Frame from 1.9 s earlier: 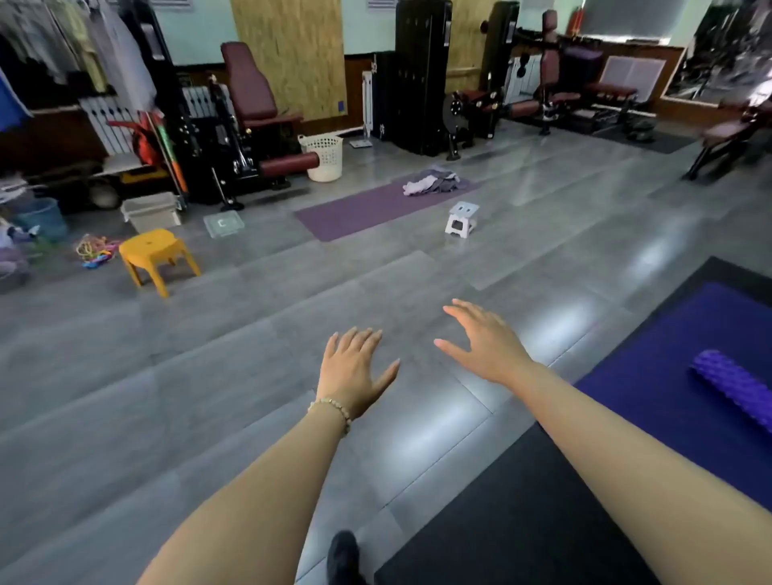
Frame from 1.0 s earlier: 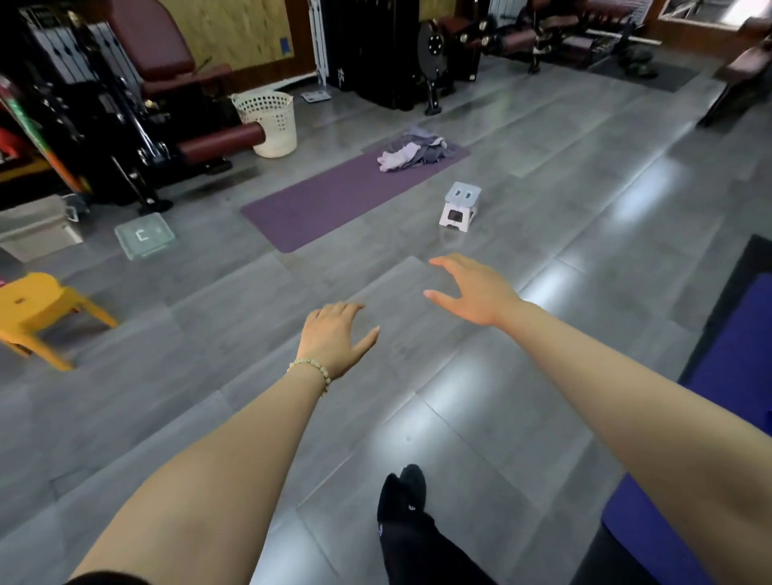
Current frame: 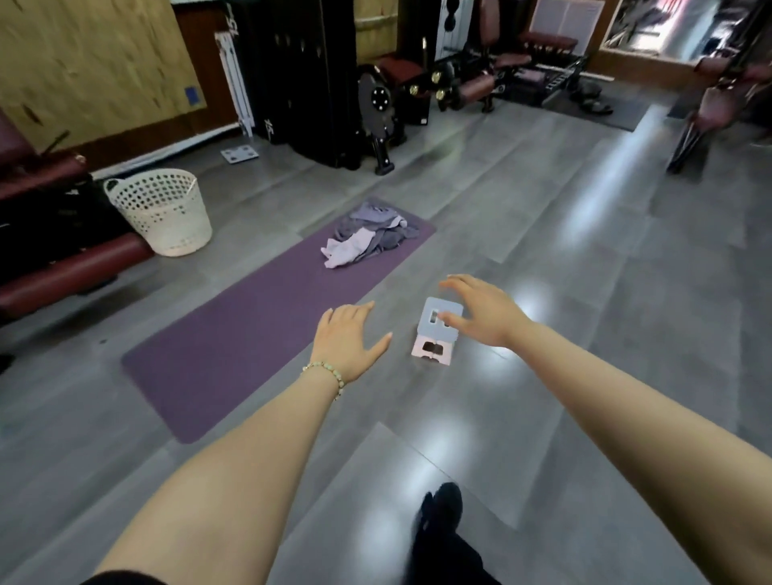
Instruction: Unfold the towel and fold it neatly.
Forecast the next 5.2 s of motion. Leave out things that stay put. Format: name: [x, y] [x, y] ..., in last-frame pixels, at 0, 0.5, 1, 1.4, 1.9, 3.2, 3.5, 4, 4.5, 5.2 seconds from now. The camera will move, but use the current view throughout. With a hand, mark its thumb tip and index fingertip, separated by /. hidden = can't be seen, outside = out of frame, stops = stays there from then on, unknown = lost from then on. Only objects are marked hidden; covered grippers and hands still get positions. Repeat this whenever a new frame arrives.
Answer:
dark grey towel with white logo: [375, 222] [375, 222] [375, 222] [375, 222] [375, 222] [358, 218] [354, 223] [329, 247] [327, 240] [299, 272]
left hand: [390, 335]/[371, 303] [403, 188]/[385, 192] [372, 133]/[359, 137] [356, 125]/[343, 125] [357, 173]/[346, 183] [335, 224]/[338, 225] [324, 207]/[327, 210] [316, 215]/[315, 217] [299, 218]/[302, 220] [261, 250]/[262, 252]
right hand: [440, 313]/[442, 282] [425, 176]/[421, 162] [390, 131]/[389, 127] [377, 119]/[373, 120] [372, 184]/[370, 181] [355, 217]/[364, 218] [358, 208]/[366, 208] [338, 212]/[333, 212] [320, 229]/[324, 228] [297, 244]/[296, 246]

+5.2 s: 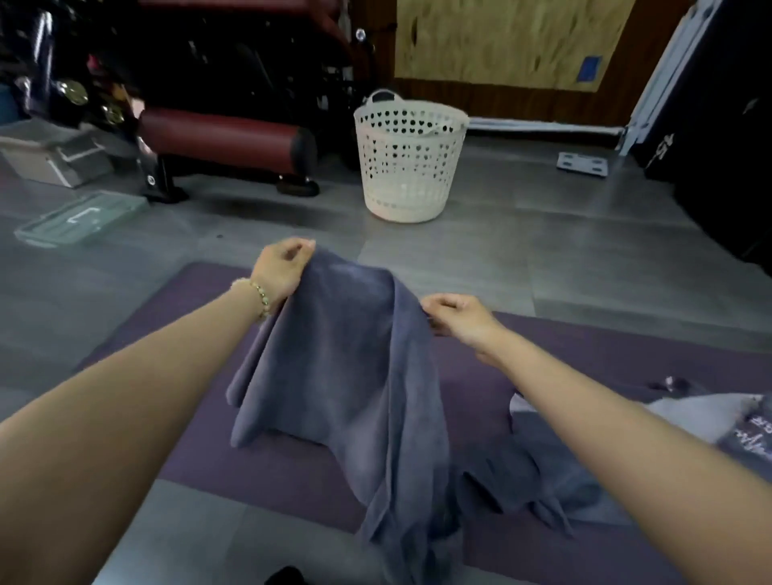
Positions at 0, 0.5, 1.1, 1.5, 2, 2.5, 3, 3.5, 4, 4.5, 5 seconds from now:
dark grey towel with white logo: [356, 374] [378, 434] [385, 408] [379, 400] [378, 411] [381, 423] [402, 427] [452, 413] [507, 419] [520, 460] [484, 431]
second dark grey towel with white logo: [579, 476] [579, 476] [645, 479] [712, 484] stops
left hand: [311, 244]/[320, 252] [405, 443]/[404, 417] [444, 416]/[431, 416] [436, 400]/[421, 389] [413, 450]/[405, 427] [394, 485]/[370, 484] [456, 374]/[463, 366] [527, 378]/[540, 372] [603, 310]/[598, 321] [604, 395]/[595, 372] [591, 453]/[589, 417]
right hand: [421, 304]/[414, 308] [440, 443]/[449, 427] [533, 370]/[562, 395] [503, 394]/[515, 381] [420, 447]/[415, 456] [406, 473]/[407, 475] [456, 393]/[463, 387] [550, 367]/[540, 383] [548, 416]/[547, 414] [612, 455]/[620, 446] [608, 517]/[623, 530]

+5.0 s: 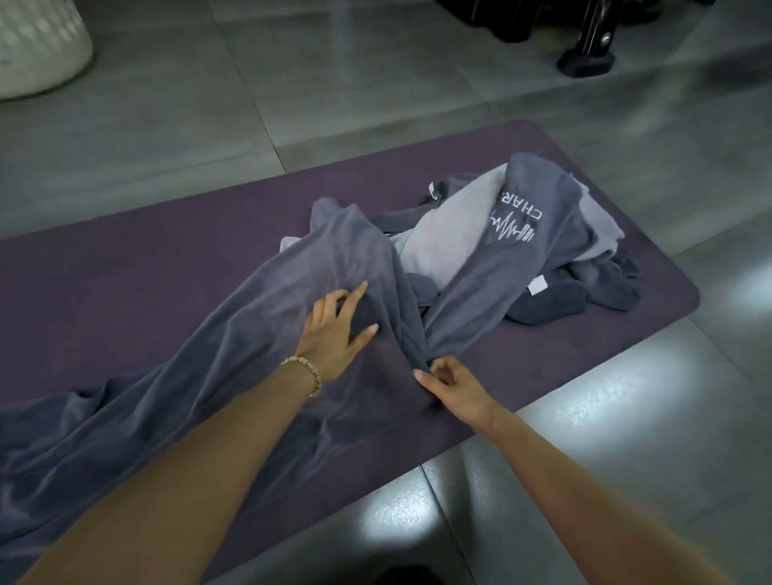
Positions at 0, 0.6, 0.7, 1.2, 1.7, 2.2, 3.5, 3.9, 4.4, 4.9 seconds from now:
dark grey towel with white logo: [247, 368] [236, 379] [215, 422] [215, 422] [167, 410] [115, 445] [74, 439] outside [80, 446] [285, 364]
left hand: [372, 322]/[359, 278] [366, 343]/[357, 307] [330, 343]/[323, 311] outside outside outside outside outside outside [292, 312]/[296, 311]
right hand: [413, 376]/[429, 381] [434, 369]/[444, 355] [404, 356]/[415, 329] [129, 424]/[136, 373] outside/[33, 397] outside outside outside [72, 452]/[81, 404] [374, 351]/[405, 311]

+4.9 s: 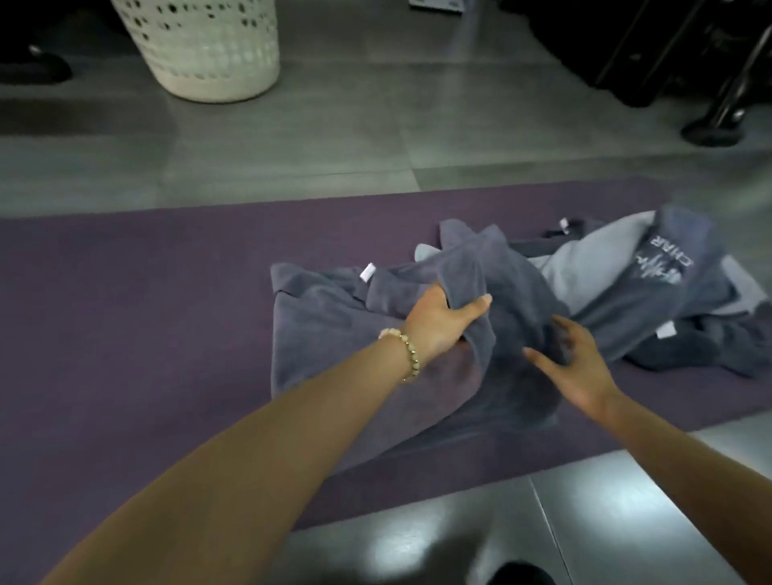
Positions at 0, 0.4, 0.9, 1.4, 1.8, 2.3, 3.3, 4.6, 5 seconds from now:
dark grey towel with white logo: [416, 350] [424, 342] [433, 349] [311, 338] [306, 351] [286, 335] [322, 365] [324, 372] [327, 371]
left hand: [488, 294]/[478, 297] [490, 331]/[485, 338] [435, 209]/[438, 250] [262, 210]/[274, 261] [239, 253]/[286, 265] [176, 208]/[216, 239] [290, 320]/[287, 340] [324, 358]/[325, 350] [336, 348]/[341, 356]
right hand: [520, 351]/[547, 323] [544, 399]/[544, 399] [533, 325]/[545, 302] [308, 307]/[311, 296] [253, 248]/[257, 271] [295, 326]/[309, 324] [369, 393]/[376, 375] [350, 349]/[357, 339] [356, 352]/[352, 355]

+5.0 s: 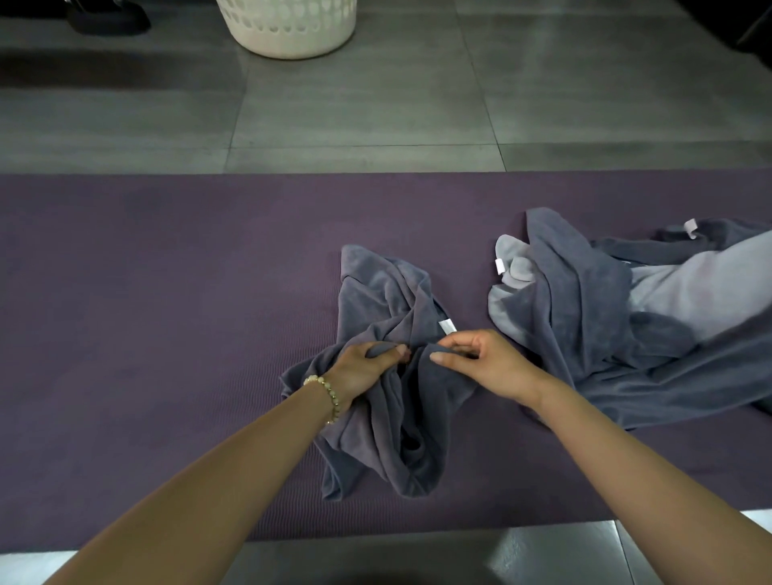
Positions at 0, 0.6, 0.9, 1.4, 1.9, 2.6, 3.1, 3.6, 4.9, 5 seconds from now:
dark grey towel with white logo: [390, 368] [391, 371] [392, 373] [412, 358] hidden hidden hidden [290, 465] [351, 346] [344, 356]
left hand: [406, 350]/[409, 357] [419, 361]/[424, 360] [425, 367]/[422, 354] [402, 275]/[394, 302] unknown
right hand: [431, 359]/[426, 361] [426, 360]/[423, 354] [428, 357]/[427, 353] [472, 310]/[475, 321] unknown

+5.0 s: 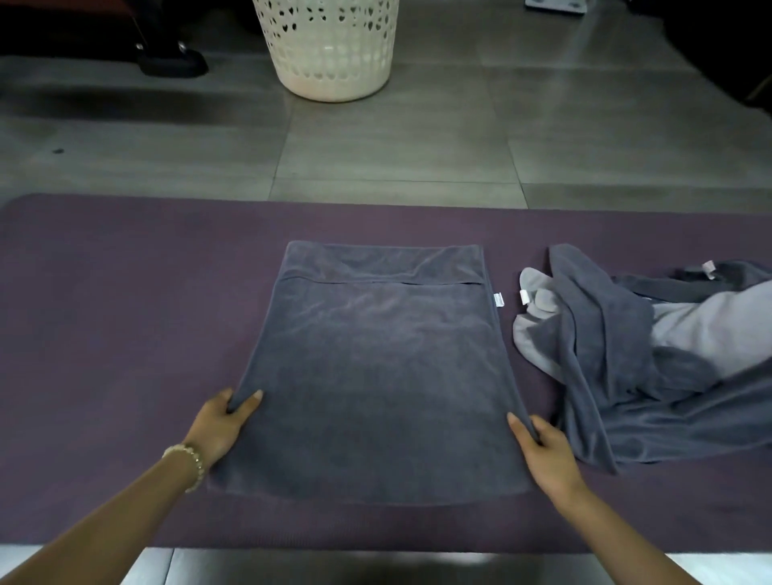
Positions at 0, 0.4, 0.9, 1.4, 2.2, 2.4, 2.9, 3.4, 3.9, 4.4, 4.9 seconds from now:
dark grey towel with white logo: [380, 374] [380, 382] [381, 316] [380, 313] [375, 396] [375, 396] [374, 400] [380, 400] [383, 382] stops
left hand: [266, 387]/[262, 403] [272, 443]/[270, 453] [270, 347]/[243, 356] [295, 325]/[271, 338] [286, 459]/[264, 412] [323, 490]/[329, 449] [313, 396]/[286, 414] [283, 354]/[277, 343] [265, 299]/[270, 313] [264, 361]/[260, 383] [256, 378]/[248, 386]
right hand: [509, 416]/[511, 438] [488, 457]/[491, 457] [492, 347]/[512, 343] [471, 330]/[484, 340] [470, 434]/[494, 405] [404, 478]/[404, 438] [415, 407]/[434, 423] [469, 365]/[475, 356] [498, 318]/[489, 330] [488, 371]/[502, 385] [491, 389]/[503, 399]

